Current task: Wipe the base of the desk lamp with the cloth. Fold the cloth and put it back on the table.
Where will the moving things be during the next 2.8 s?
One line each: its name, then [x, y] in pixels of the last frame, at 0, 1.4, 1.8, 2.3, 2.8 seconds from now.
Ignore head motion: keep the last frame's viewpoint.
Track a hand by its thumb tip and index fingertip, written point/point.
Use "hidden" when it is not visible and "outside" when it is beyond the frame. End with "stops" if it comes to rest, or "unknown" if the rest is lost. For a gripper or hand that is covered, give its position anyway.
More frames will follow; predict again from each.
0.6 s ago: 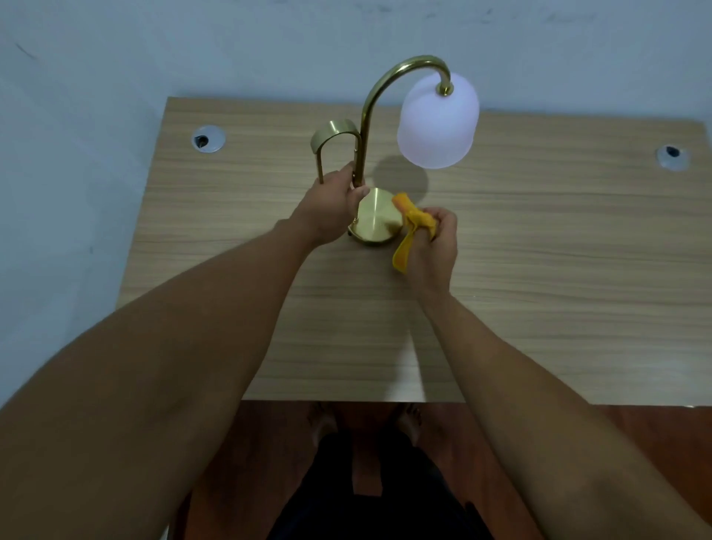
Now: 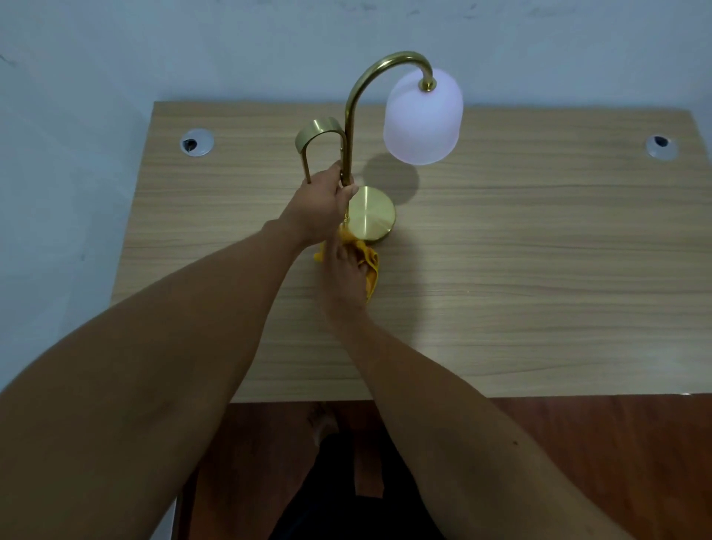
yellow-orange cloth: [358, 256] [439, 251] [537, 274] [578, 314] [598, 327]
left hand: [353, 184]/[350, 184] [415, 181]/[419, 208] [522, 238]/[510, 247] [549, 284]/[545, 287] [569, 298]/[561, 299]
right hand: [333, 262]/[338, 234] [466, 243]/[448, 224] [561, 250]/[550, 239] [609, 283]/[593, 273] [631, 315]/[618, 300]

